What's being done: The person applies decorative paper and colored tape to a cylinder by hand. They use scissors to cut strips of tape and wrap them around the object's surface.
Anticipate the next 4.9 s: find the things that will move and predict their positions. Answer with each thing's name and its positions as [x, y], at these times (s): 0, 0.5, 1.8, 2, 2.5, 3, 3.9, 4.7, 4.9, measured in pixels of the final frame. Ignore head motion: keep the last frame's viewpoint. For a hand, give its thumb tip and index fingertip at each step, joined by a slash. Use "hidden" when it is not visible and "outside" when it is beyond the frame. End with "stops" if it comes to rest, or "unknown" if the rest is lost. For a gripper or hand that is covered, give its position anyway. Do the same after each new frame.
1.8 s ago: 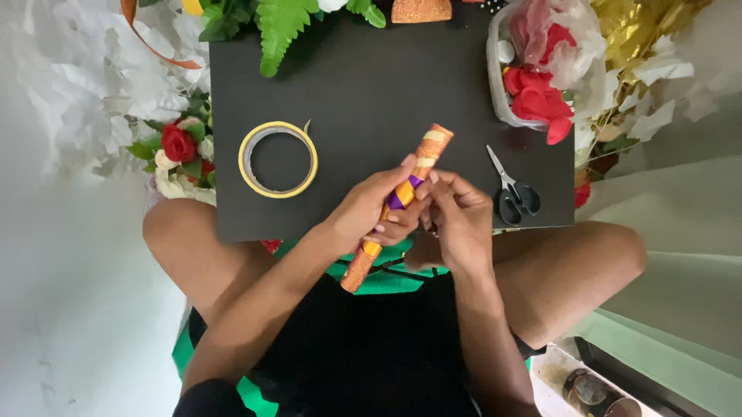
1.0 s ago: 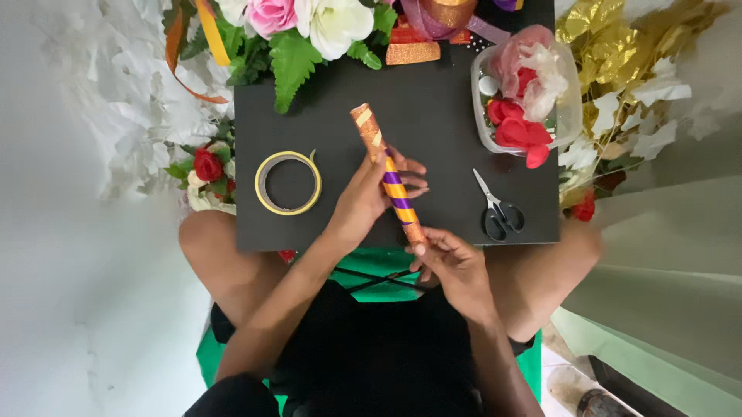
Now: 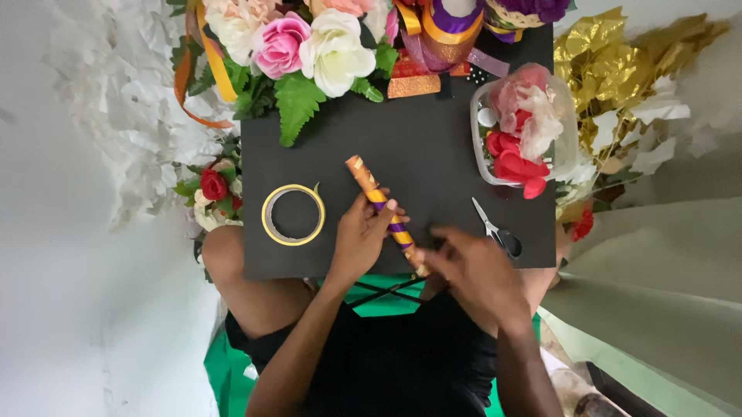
cylinder wrapped in orange, yellow and purple: [387, 215] [390, 215] [389, 214] [389, 214] [390, 213] [390, 214] [389, 215] [390, 200] [394, 181]
red ribbon strip with gold characters: hidden hidden [426, 86] [430, 91] [416, 149] [409, 169] [411, 170] [425, 159] [466, 177]
orange glitter strip: [414, 86] [414, 86] [401, 98] [403, 98] [413, 102] stops
left hand: [394, 203]/[390, 192] [395, 203]/[394, 197] [397, 199]/[391, 190] [400, 200]/[393, 192] [400, 200]/[393, 192] [402, 201]/[394, 192] [400, 205]/[394, 193] [391, 184]/[387, 179] [391, 162]/[387, 161]
right hand: [422, 254]/[430, 236] [422, 74]/[402, 60] [417, 107]/[413, 97] [416, 117]/[416, 107] [427, 176]/[421, 164] [413, 206]/[428, 189] [410, 180]/[426, 160] [429, 171]/[435, 168] [461, 190]/[478, 170]

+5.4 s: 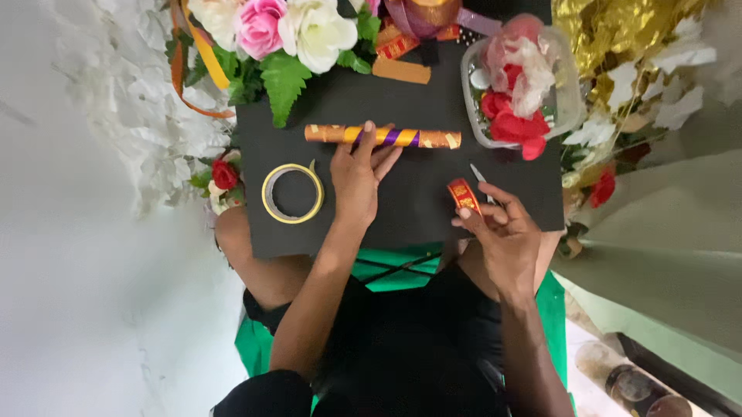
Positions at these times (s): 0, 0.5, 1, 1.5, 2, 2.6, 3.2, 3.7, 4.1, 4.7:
cylinder wrapped in orange, yellow and purple: [383, 137] [388, 154] [394, 171] [396, 209] [412, 260] [391, 235] [390, 242] [394, 238] [394, 239] [392, 174]
red ribbon strip with gold characters: [465, 199] [462, 201] [456, 205] [456, 210] [447, 216] [463, 216] [425, 225] [428, 221] [427, 223] [433, 141]
left hand: [372, 122]/[373, 125] [374, 144]/[374, 143] [373, 162]/[376, 172] [380, 204]/[372, 218] [397, 252]/[414, 239] [401, 225]/[403, 248] [391, 224]/[406, 247] [401, 222]/[411, 244] [404, 221]/[408, 250] [407, 142]/[380, 165]
right hand: [463, 212]/[483, 184] [462, 210]/[464, 204] [463, 209]/[460, 198] [461, 186]/[453, 196] [455, 213]/[455, 218] [470, 225]/[487, 184] [423, 226]/[427, 217] [424, 221]/[427, 217] [421, 220]/[426, 215] [441, 143]/[439, 135]

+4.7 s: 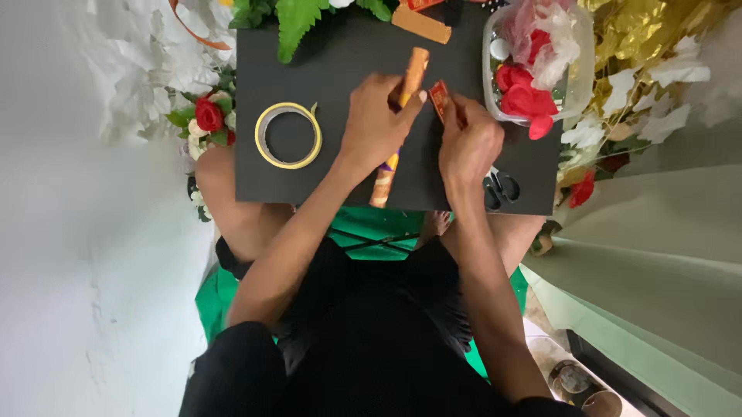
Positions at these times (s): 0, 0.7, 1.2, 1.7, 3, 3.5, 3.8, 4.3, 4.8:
cylinder wrapped in orange, yellow and purple: [399, 127] [403, 113] [404, 113] [404, 113] [404, 113] [404, 113] [404, 113] [403, 106] [415, 100]
yellow tape roll: [289, 136] [289, 136] [292, 130] [316, 196] [349, 238] stops
black-handled scissors: [495, 177] [492, 174] [495, 181] [493, 194] [355, 199] [352, 196] [348, 195] [405, 167] [427, 146]
left hand: [422, 93]/[391, 112] [426, 84]/[404, 55] [334, 145]/[283, 81] [346, 229]/[310, 164] [358, 243]/[348, 210] [357, 241]/[348, 208] [358, 242]/[349, 210] stops
right hand: [452, 105]/[451, 96] [496, 181]/[511, 174] [496, 204]/[516, 194] [491, 215]/[502, 208] [350, 207]/[361, 206] [352, 207]/[361, 201] [350, 206]/[355, 202] [402, 187]/[416, 191] [417, 161]/[433, 165]

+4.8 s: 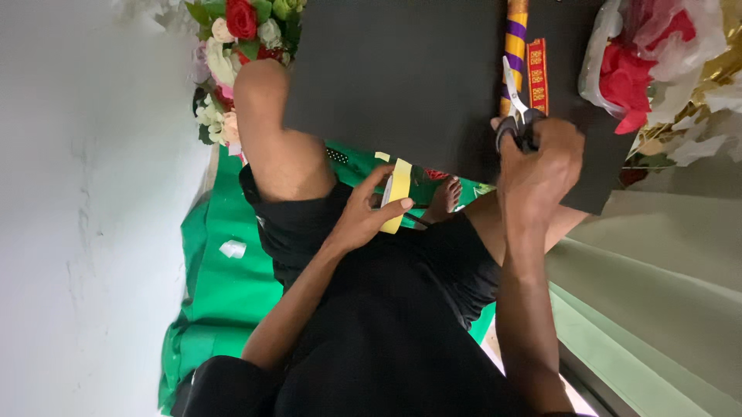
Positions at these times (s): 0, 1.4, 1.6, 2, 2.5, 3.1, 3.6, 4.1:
yellow tape roll: [395, 198] [386, 221] [388, 218] stops
black-handled scissors: [518, 112] [412, 136] [412, 137] [443, 176] [445, 192] [439, 185] stops
left hand: [412, 204]/[402, 170] [405, 209]/[391, 202] [407, 213]/[398, 191] [403, 176]/[407, 190] [403, 171]/[412, 178] [401, 175]/[410, 181] [402, 173]/[411, 182] [400, 182]/[408, 186]
right hand: [500, 127]/[524, 134] [419, 149]/[430, 138] [418, 149]/[430, 144] [444, 207]/[458, 183] [441, 210]/[481, 215] [426, 205]/[460, 214] [426, 202]/[462, 209] [439, 205]/[464, 208]

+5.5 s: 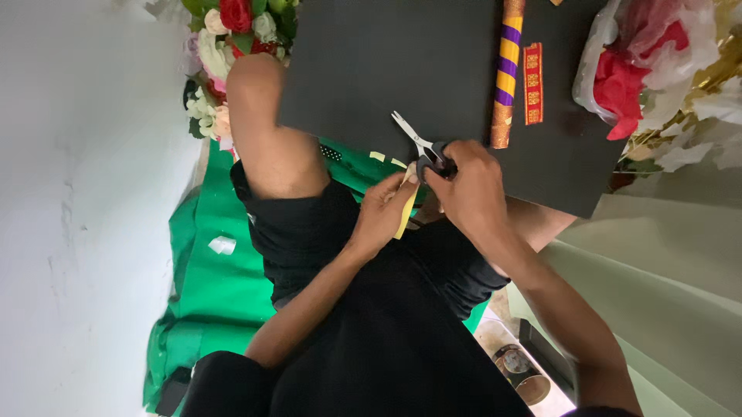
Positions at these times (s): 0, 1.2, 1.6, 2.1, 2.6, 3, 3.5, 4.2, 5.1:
yellow tape roll: [405, 208] [406, 210] [405, 210] [404, 210] [403, 210] [404, 213] [422, 212] stops
black-handled scissors: [425, 148] [456, 193] [451, 190] [455, 190] [452, 185] [461, 190] [474, 173] [465, 158] [465, 162]
left hand: [418, 177]/[426, 182] [419, 176]/[426, 189] [417, 177]/[425, 186] [419, 177]/[428, 185] [417, 178]/[426, 187] [420, 181]/[425, 191] [439, 186]/[443, 190] [436, 184]/[441, 185] [439, 182]/[442, 184]
right hand: [432, 165]/[445, 154] [456, 209]/[485, 216] [448, 210]/[478, 215] [456, 208]/[482, 215] [446, 207]/[485, 209] [453, 210]/[488, 212] [465, 193]/[481, 192] [449, 177]/[472, 177] [464, 179]/[483, 169]

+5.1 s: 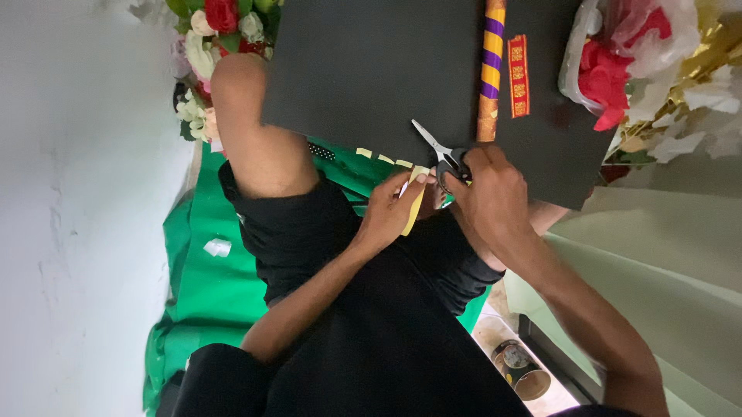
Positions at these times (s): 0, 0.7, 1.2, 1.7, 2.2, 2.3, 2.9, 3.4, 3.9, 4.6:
cylinder wrapped in orange, yellow and purple: [492, 52] [492, 52] [492, 52] [492, 52] [492, 52] [492, 52] [492, 52] [491, 47] [458, 85] [404, 181]
red ribbon strip with gold characters: [519, 75] [519, 75] [519, 75] [519, 75] [519, 75] [519, 75] [519, 75] [519, 75] [519, 75] [516, 57]
yellow tape roll: [412, 205] [412, 205] [409, 203] [410, 204] [399, 225] [390, 230] [356, 73] [359, 59] stops
black-handled scissors: [444, 154] [474, 195] [455, 182] [457, 181] [464, 198] [485, 201] [586, 153] [665, 124] stops
left hand: [426, 176]/[430, 178] [424, 173]/[433, 179] [425, 172]/[434, 181] [429, 173]/[434, 178] [419, 196]/[422, 204] [410, 203]/[417, 208] [389, 70]/[383, 17] [425, 62]/[392, 9] [500, 61]/[447, 30] [439, 112]/[457, 140]
right hand: [451, 173]/[470, 162] [468, 208]/[501, 218] [451, 205]/[486, 210] [451, 204]/[486, 208] [466, 220]/[493, 221] [486, 218]/[507, 218] [533, 177]/[555, 190] [487, 127]/[520, 118] [457, 146]/[471, 148] [513, 70]/[528, 67]

